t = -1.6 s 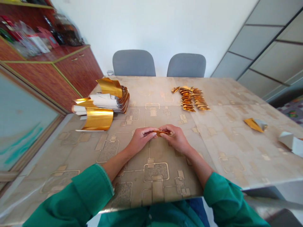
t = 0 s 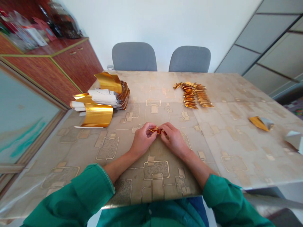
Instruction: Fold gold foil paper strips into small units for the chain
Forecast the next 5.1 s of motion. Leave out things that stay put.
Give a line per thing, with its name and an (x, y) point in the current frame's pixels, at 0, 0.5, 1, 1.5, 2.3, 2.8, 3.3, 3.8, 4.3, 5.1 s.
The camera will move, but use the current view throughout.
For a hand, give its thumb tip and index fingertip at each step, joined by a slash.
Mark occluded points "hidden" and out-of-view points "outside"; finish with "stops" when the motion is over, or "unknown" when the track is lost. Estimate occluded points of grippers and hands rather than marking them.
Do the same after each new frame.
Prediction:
small folded gold foil unit: (156, 131) (157, 131) (157, 131) (158, 132) (157, 130) (178, 116) (210, 110) (209, 107) (209, 106) (208, 109)
right hand: (162, 132)/(157, 133) (159, 131)/(157, 134) (161, 132)/(159, 128) (164, 131)/(161, 131) (163, 130)/(162, 130) (185, 116)/(185, 117) (215, 111)/(215, 111) (212, 108)/(213, 108) (213, 109)/(214, 107) (211, 111)/(213, 108)

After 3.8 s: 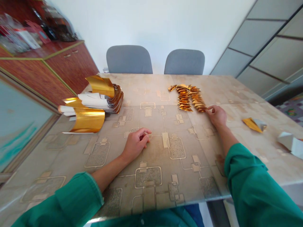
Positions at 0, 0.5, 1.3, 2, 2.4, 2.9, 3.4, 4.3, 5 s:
left hand: (148, 135)/(151, 134) (149, 136)/(152, 136) (149, 136)/(152, 136) (148, 136)/(152, 136) (149, 136)/(152, 136) (148, 136)/(152, 136) (148, 136)/(152, 136) (100, 84)/(99, 85) (90, 79)/(87, 72)
right hand: (207, 110)/(208, 110) (207, 111)/(208, 109) (206, 114)/(207, 110) (208, 112)/(208, 112) (205, 110)/(205, 109) (205, 112)/(205, 113) (206, 113)/(204, 112) (167, 128)/(163, 129) (166, 130)/(161, 131)

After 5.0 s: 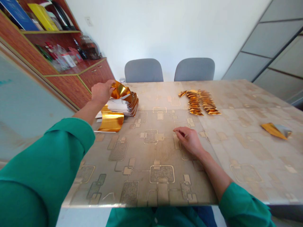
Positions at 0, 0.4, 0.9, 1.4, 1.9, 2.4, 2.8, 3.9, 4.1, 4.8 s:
gold foil sheet with white back: (120, 90) (121, 92) (136, 94) (173, 141) (174, 148) (173, 151) (171, 146) (170, 143) stops
left hand: (115, 88)/(113, 83) (113, 87)/(116, 86) (127, 86)/(132, 84) (174, 152)/(175, 152) (171, 158)/(175, 158) (163, 162)/(175, 156) (168, 152)/(170, 151) (168, 144)/(168, 132) (168, 142)/(167, 130) (177, 169)/(175, 146)
right hand: (177, 132)/(172, 133) (178, 132)/(173, 133) (178, 133)/(173, 132) (180, 131)/(176, 127) (177, 137)/(173, 126) (182, 142)/(169, 131) (179, 140)/(168, 134) (177, 141)/(180, 145) (176, 139)/(180, 144) (177, 137)/(180, 142)

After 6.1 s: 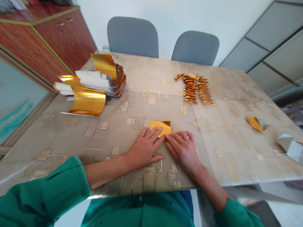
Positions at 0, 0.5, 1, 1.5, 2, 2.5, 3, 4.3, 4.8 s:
left hand: (165, 157)/(165, 137) (157, 158)/(164, 137) (151, 146)/(155, 140) (157, 137)/(155, 134) (157, 138)/(155, 134) (154, 129)/(154, 127) (153, 129)/(156, 127) (162, 147)/(162, 131) (160, 143)/(162, 130)
right hand: (167, 142)/(165, 137) (169, 144)/(166, 139) (167, 141)/(165, 140) (163, 138)/(165, 137) (163, 135)/(164, 136) (167, 126)/(166, 127) (165, 124)/(165, 124) (166, 126)/(163, 121) (169, 129)/(166, 123)

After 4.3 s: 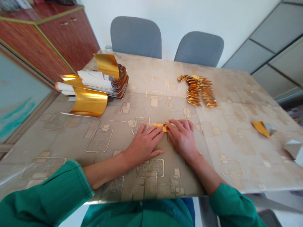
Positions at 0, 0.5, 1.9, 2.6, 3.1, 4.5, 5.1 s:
gold foil sheet with white back: (160, 127) (163, 128) (164, 127) (166, 125) (165, 126) (161, 127) (163, 133)
left hand: (164, 150)/(164, 133) (162, 147)/(164, 133) (160, 145)/(164, 134) (164, 142)/(165, 126) (164, 144)/(166, 128) (154, 132)/(156, 124) (160, 140)/(159, 142)
right hand: (168, 129)/(166, 124) (172, 132)/(169, 126) (172, 128)/(172, 127) (172, 128)/(172, 125) (173, 128)/(172, 124) (169, 127)/(168, 127) (169, 136)/(168, 140)

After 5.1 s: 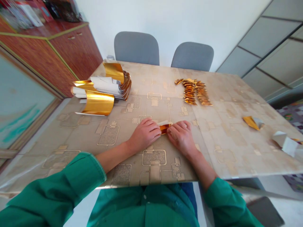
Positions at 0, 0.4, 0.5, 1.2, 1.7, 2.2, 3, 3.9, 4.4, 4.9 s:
left hand: (161, 133)/(160, 135) (155, 132)/(155, 135) (157, 135)/(158, 135) (158, 136)/(157, 138) (158, 133)/(155, 135) (157, 132)/(153, 134) (163, 135)/(163, 135) (160, 138)/(163, 135) (154, 140)/(159, 135) (156, 141)/(159, 135)
right hand: (169, 130)/(169, 134) (171, 135)/(170, 137) (171, 135)/(170, 137) (169, 135)/(168, 136) (167, 131)/(169, 133) (168, 130)/(169, 132) (168, 129)/(170, 128) (169, 140)/(166, 134) (165, 143)/(163, 134) (170, 139)/(168, 132)

